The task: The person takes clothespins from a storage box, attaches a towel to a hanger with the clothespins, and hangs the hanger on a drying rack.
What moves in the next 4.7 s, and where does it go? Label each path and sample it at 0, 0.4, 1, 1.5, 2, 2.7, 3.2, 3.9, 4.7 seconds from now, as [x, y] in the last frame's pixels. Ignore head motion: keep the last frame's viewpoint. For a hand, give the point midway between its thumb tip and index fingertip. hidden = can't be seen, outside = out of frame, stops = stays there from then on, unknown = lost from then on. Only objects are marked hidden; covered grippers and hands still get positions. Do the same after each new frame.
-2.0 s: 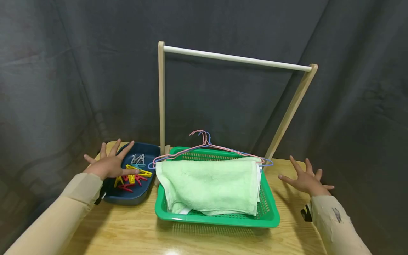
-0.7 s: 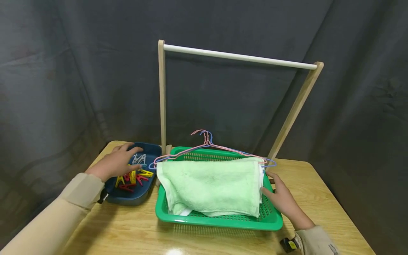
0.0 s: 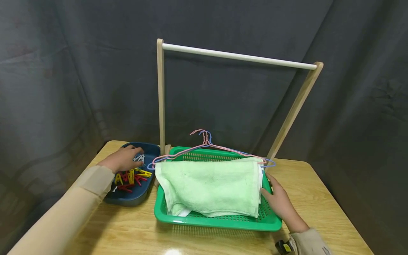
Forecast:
left hand: [144, 161] [141, 167] [133, 173] [133, 171] [134, 172] [136, 174] [138, 177] [138, 178] [138, 181]
right hand: [268, 182] [268, 182] [268, 182] [268, 182] [268, 182] [267, 182] [267, 172] [254, 157] [246, 155]

